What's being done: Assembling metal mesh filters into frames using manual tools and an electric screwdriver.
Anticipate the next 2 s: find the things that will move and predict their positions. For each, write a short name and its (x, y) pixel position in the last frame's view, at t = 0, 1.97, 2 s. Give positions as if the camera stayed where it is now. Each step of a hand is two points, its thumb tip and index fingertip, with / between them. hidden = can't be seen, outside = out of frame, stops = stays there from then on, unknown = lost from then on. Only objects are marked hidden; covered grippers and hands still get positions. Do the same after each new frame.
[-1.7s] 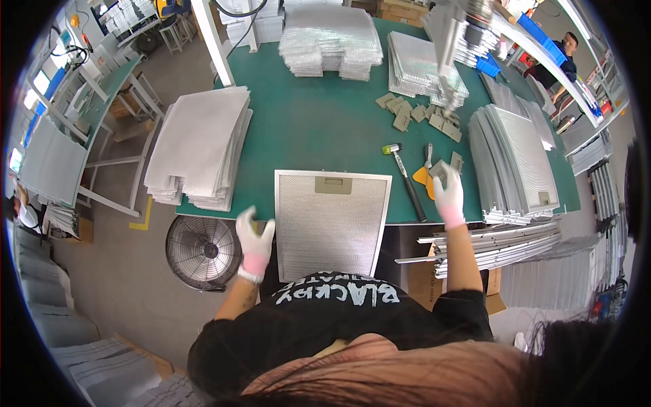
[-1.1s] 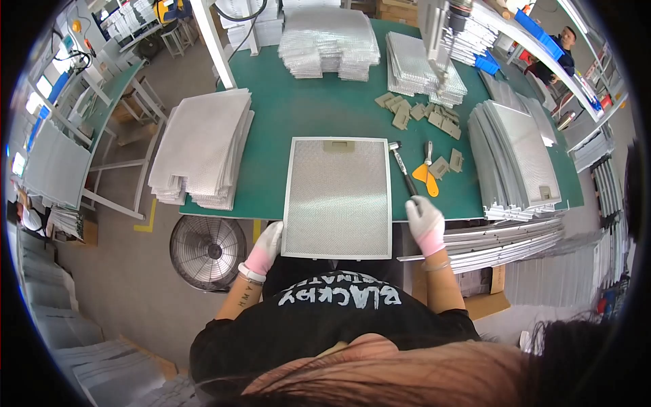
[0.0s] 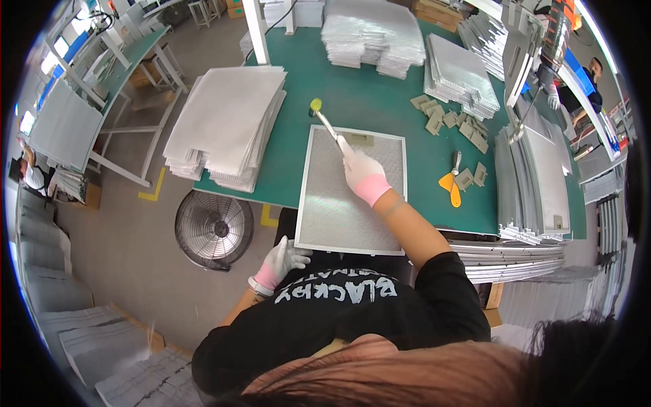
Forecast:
framed metal mesh filter: (351, 191) (370, 158) (370, 158)
green-tipped mallet with black handle: (338, 138) (423, 236) (425, 234)
left hand: (284, 235)/(305, 242) (305, 205)/(311, 204) (305, 205)/(311, 204)
right hand: (348, 163)/(341, 144) (422, 259)/(431, 238) (422, 260)/(432, 239)

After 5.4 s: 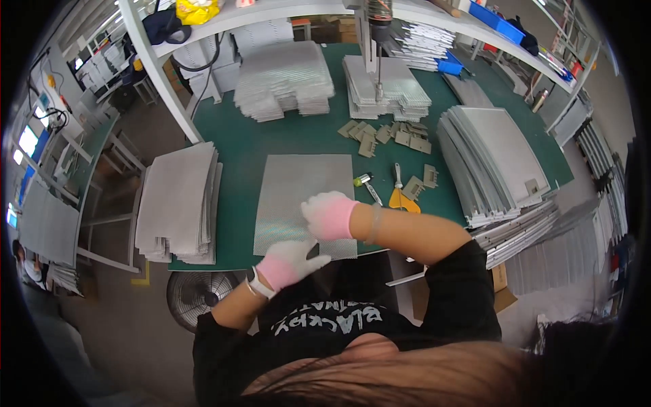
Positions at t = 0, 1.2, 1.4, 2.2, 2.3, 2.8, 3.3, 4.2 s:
notched metal mesh sheet: (284, 68) (270, 66) (270, 62) (280, 173) (288, 188) (294, 204) stops
left hand: (321, 256)/(309, 245) (233, 69)/(226, 65) (226, 57)/(229, 56) (247, 224)/(245, 211) (263, 238)/(250, 224) (271, 240)/(252, 225) (272, 241)/(253, 227) (274, 242)/(258, 218)
right hand: (318, 229)/(315, 215) (320, 227)/(314, 204) (321, 227)/(315, 205) (344, 201)/(345, 172) (347, 210)/(358, 177) (337, 220)/(348, 188) (337, 219)/(343, 196) (357, 82)/(375, 83)

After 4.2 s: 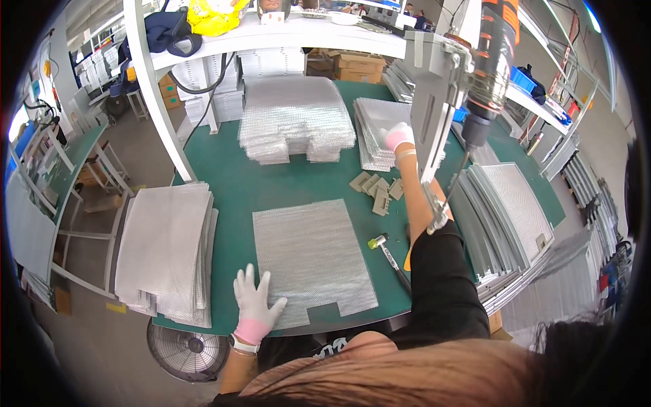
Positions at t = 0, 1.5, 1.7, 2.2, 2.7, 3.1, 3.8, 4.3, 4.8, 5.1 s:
notched metal mesh sheet: (388, 124) (391, 126) (394, 125) (401, 126) (360, 126) (303, 231) (313, 261) (313, 261) (314, 280) (314, 280)
gray plastic latch: (381, 202) (381, 202) (381, 202) (381, 202) (381, 202) (381, 202) (381, 202) (381, 202) (367, 226) (334, 355)
left hand: (282, 301)/(266, 274) (268, 320)/(247, 295) (269, 317)/(252, 293) (273, 318)/(258, 295) (304, 283)/(309, 259) (280, 299)/(262, 271) (290, 299)/(267, 272) (288, 299)/(265, 269) (316, 354)/(312, 343) (308, 340)/(320, 340)
right hand: (380, 129)/(397, 132) (391, 135)/(409, 126) (397, 134)/(412, 122) (423, 111)/(440, 107) (396, 186)/(413, 155) (379, 283)/(398, 243) (357, 285)/(368, 257) (371, 232)/(377, 221) (384, 234)/(379, 224) (340, 352)/(337, 338)

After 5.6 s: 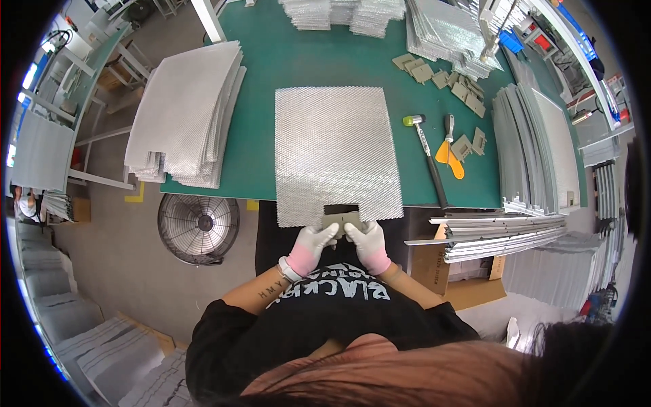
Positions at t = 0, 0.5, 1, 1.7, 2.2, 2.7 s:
notched metal mesh sheet: (337, 152) (337, 152) (349, 163) (357, 158) (355, 136) (355, 136)
gray plastic latch: (341, 224) (340, 221) (374, 234) (373, 214) (356, 186) (356, 186)
long aluminum frame strip: (478, 237) (478, 237) (478, 237) (478, 237) (442, 237) (310, 229)
left hand: (331, 221)/(339, 226) (332, 225)/(340, 225) (368, 204)/(379, 168) (364, 189)/(374, 161) (361, 257)/(368, 238) (228, 193)/(257, 193)
right hand: (349, 221)/(349, 223) (364, 214)/(357, 220) (387, 222)/(368, 222) (357, 217)/(351, 216) (393, 244)/(391, 241) (488, 238)/(478, 229)

